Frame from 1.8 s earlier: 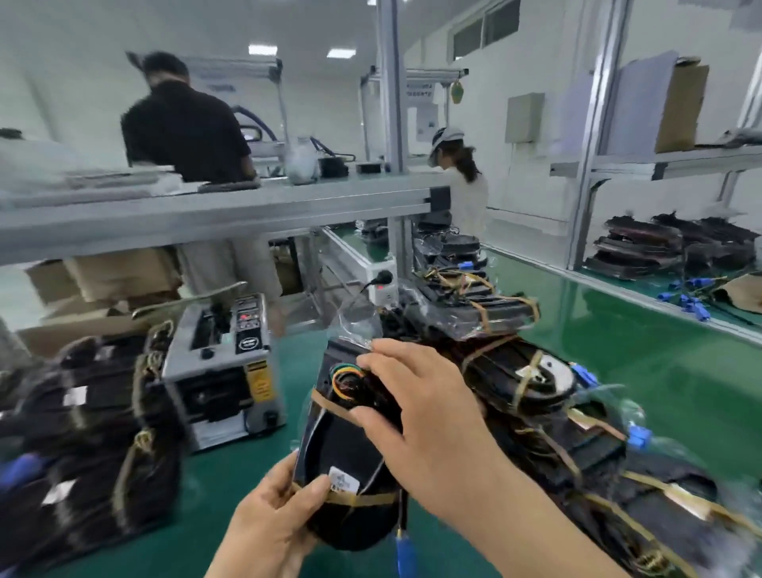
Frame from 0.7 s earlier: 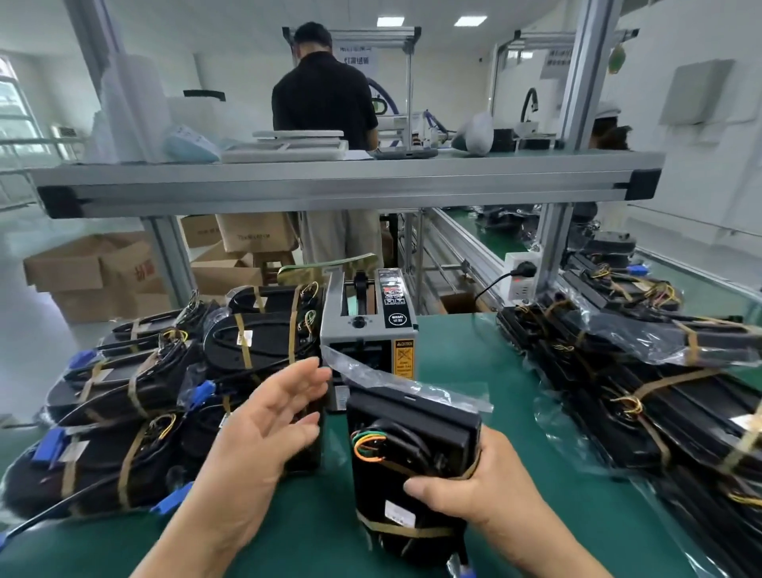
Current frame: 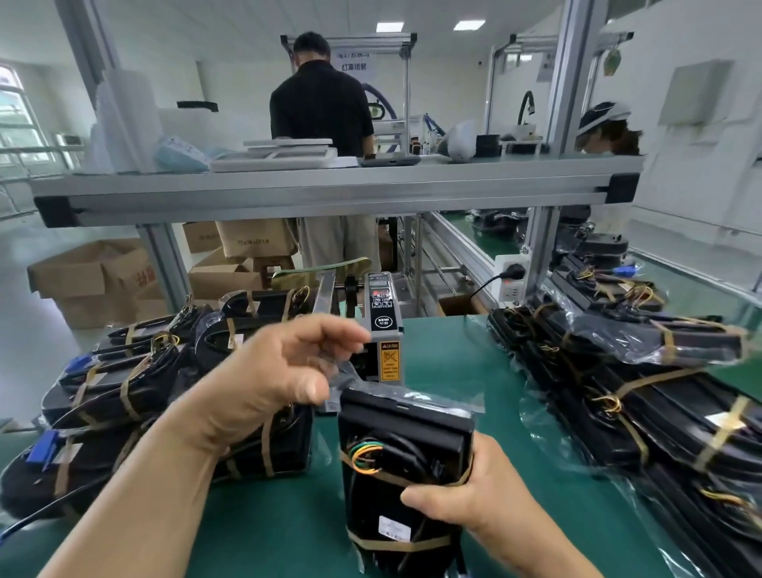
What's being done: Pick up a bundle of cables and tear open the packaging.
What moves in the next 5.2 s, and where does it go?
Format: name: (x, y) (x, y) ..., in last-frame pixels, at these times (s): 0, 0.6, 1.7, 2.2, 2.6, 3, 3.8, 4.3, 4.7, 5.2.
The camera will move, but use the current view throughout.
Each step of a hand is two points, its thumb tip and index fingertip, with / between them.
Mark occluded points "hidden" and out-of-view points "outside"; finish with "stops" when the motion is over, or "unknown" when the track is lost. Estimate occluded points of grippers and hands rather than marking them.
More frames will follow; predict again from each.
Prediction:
black plastic-wrapped unit with banded cables and blue connector: (402, 477) (398, 478) (445, 433) (425, 443) (425, 446) (422, 448) (423, 448) (435, 450) (449, 458) (399, 460)
left hand: (334, 396)/(367, 346) (374, 341)/(377, 371) (349, 360)/(342, 363) (413, 397)/(403, 412) (406, 403)/(404, 419) (405, 399)/(402, 418) (402, 383)/(386, 401) (415, 416)/(393, 405) (406, 420)/(394, 392) (386, 485)/(399, 403)
right hand: (397, 499)/(388, 418) (399, 519)/(382, 442) (408, 494)/(426, 417) (399, 501)/(411, 413) (396, 511)/(405, 422) (395, 512)/(405, 424) (394, 514)/(409, 422) (398, 517)/(412, 425) (432, 522)/(438, 439) (477, 463)/(447, 423)

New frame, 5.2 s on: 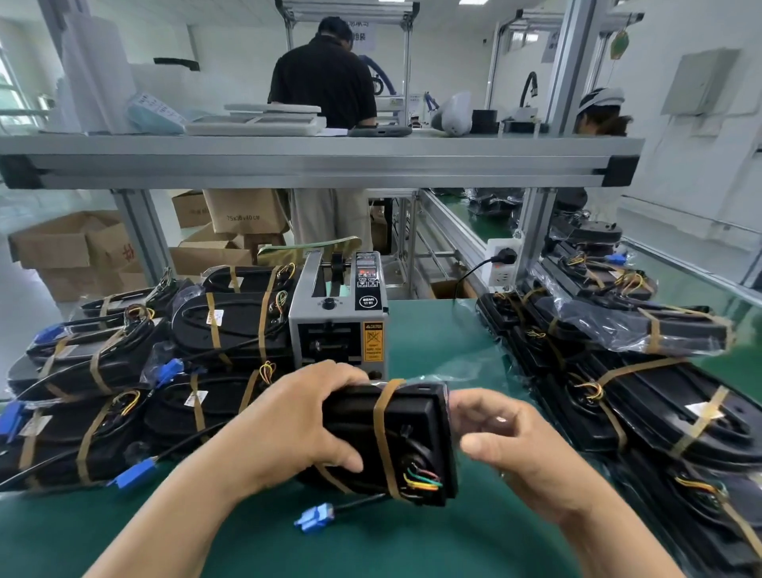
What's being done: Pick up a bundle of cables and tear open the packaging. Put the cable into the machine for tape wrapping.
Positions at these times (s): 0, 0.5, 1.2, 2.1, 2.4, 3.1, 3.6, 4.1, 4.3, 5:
black plastic-wrapped unit with banded cables and blue connector: (375, 441) (380, 452) (391, 433) (415, 451) (416, 456) (415, 459) (409, 454) (402, 442) (403, 445) (391, 438)
left hand: (361, 466)/(378, 384) (370, 470)/(383, 396) (327, 351)/(336, 354) (439, 420)/(428, 433) (434, 429)/(433, 442) (441, 434)/(428, 438) (427, 414)/(398, 414) (413, 409)/(406, 416) (386, 403)/(391, 405) (360, 359)/(361, 363)
right hand: (453, 446)/(426, 405) (438, 400)/(411, 396) (469, 404)/(441, 402) (458, 412)/(430, 406) (459, 416)/(426, 405) (455, 420)/(421, 411) (448, 413)/(419, 408) (412, 360)/(401, 343) (368, 372)/(370, 361) (371, 361)/(381, 377)

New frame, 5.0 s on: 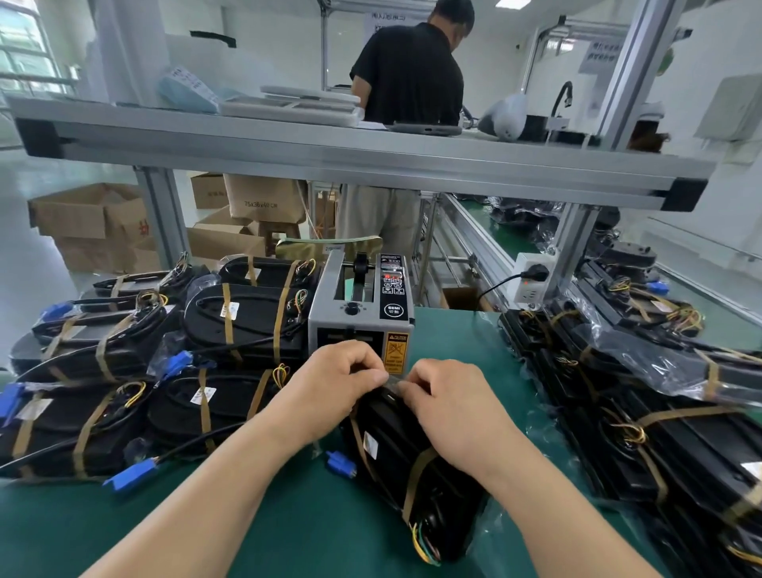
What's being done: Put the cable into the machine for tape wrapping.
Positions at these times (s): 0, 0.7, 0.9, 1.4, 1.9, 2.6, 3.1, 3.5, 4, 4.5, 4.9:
black plastic-wrapped unit with banded cables and blue connector: (411, 465) (415, 463) (415, 464) (414, 470) (414, 471) (413, 473) (410, 472) (415, 478) (400, 432) (405, 465) (413, 479)
left hand: (382, 373)/(384, 378) (349, 346)/(354, 352) (350, 346)/(344, 350) (390, 389)/(394, 404) (389, 388)/(384, 403) (388, 378)/(368, 381) (332, 382)/(336, 388) (340, 411)/(342, 410) (348, 405)/(338, 363) (380, 411)/(387, 351) (401, 377)/(404, 383)
right hand: (395, 378)/(404, 396) (408, 375)/(404, 398) (405, 374)/(402, 396) (398, 376)/(409, 396) (397, 374)/(408, 396) (395, 372)/(409, 396) (361, 427)/(396, 395) (372, 392)/(424, 432) (438, 388)/(412, 373) (402, 465)/(414, 398) (396, 492)/(391, 392)

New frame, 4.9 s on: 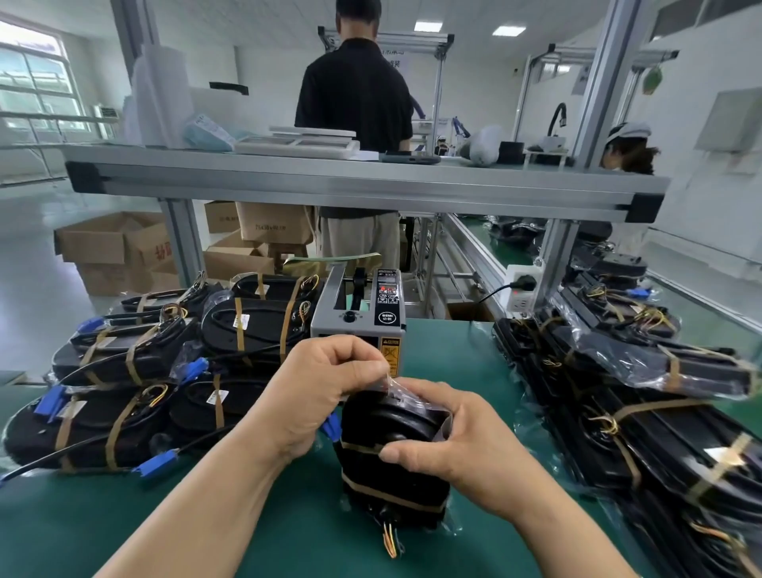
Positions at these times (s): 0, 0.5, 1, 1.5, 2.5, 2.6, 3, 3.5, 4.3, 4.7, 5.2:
black plastic-wrapped unit with banded cables and blue connector: (395, 453) (398, 455) (414, 443) (414, 443) (408, 453) (408, 453) (408, 453) (408, 454) (407, 455) (409, 454) (415, 436)
left hand: (387, 369)/(387, 372) (399, 393)/(405, 390) (345, 309)/(357, 319) (347, 354)/(348, 361) (403, 382)/(399, 394) (401, 383)/(396, 400) (396, 381)/(386, 397) (400, 388)/(394, 402) (407, 392)/(382, 381) (404, 392)/(385, 379) (387, 437)/(354, 366)
right hand: (380, 461)/(378, 382) (380, 444)/(379, 384) (397, 435)/(403, 384) (392, 430)/(405, 380) (380, 446)/(388, 402) (381, 448)/(388, 401) (377, 448)/(384, 390) (377, 449)/(384, 395) (376, 453)/(382, 402) (377, 447)/(385, 400) (428, 446)/(433, 375)

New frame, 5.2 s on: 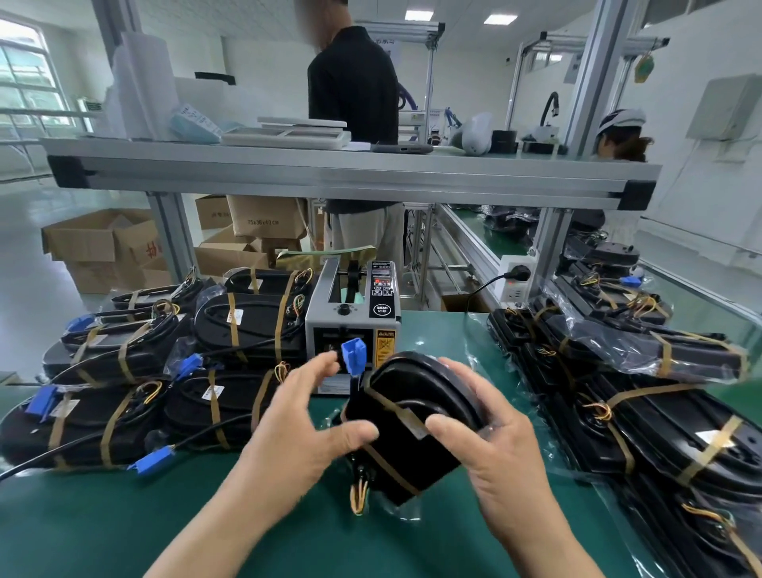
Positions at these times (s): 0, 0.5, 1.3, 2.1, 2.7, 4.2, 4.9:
black plastic-wrapped unit with banded cables and blue connector: (411, 425) (395, 456) (430, 439) (429, 436) (426, 434) stops
left hand: (383, 428)/(349, 358) (387, 482)/(394, 398) (341, 351)/(349, 360) (447, 404)/(449, 415) (446, 422)/(449, 431) (334, 366)/(341, 377) (344, 343)/(341, 345)
right hand: (424, 435)/(428, 365) (427, 413)/(403, 404) (505, 414)/(473, 421) (488, 422)/(456, 425) (484, 423)/(457, 417) (488, 424)/(456, 427) (488, 422)/(459, 419)

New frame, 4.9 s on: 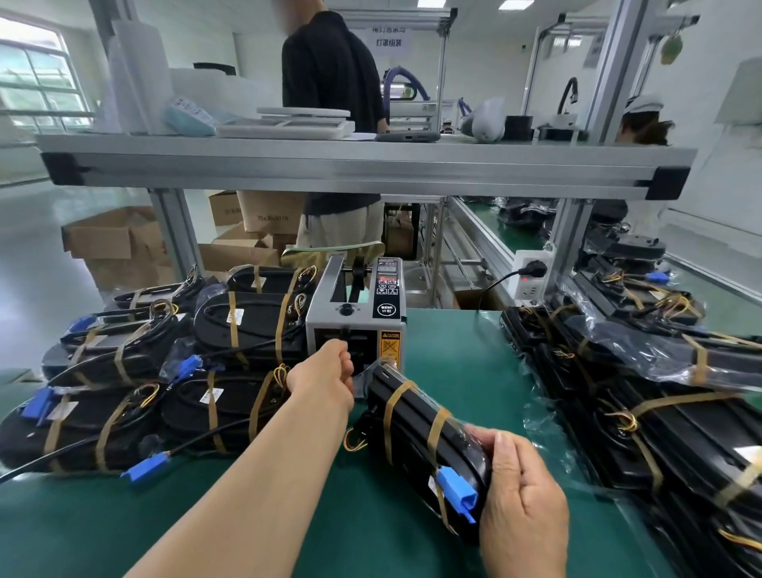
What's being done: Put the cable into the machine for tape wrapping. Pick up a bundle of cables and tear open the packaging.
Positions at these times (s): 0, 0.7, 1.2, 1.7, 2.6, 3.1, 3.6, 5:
black plastic-wrapped unit with banded cables and blue connector: (426, 450) (422, 447) (420, 443) (421, 442) (419, 454) (389, 468) (247, 424) (254, 261)
left hand: (347, 345)/(344, 347) (376, 368)/(382, 380) (372, 373)/(378, 387) (374, 371)/(375, 384) (369, 368)/(369, 396) (324, 399)/(336, 408) (157, 414)/(169, 386) (210, 245)/(207, 252)
right hand: (499, 435)/(467, 431) (492, 439)/(459, 439) (491, 439)/(457, 438) (491, 435)/(460, 432) (446, 449)/(449, 430) unknown

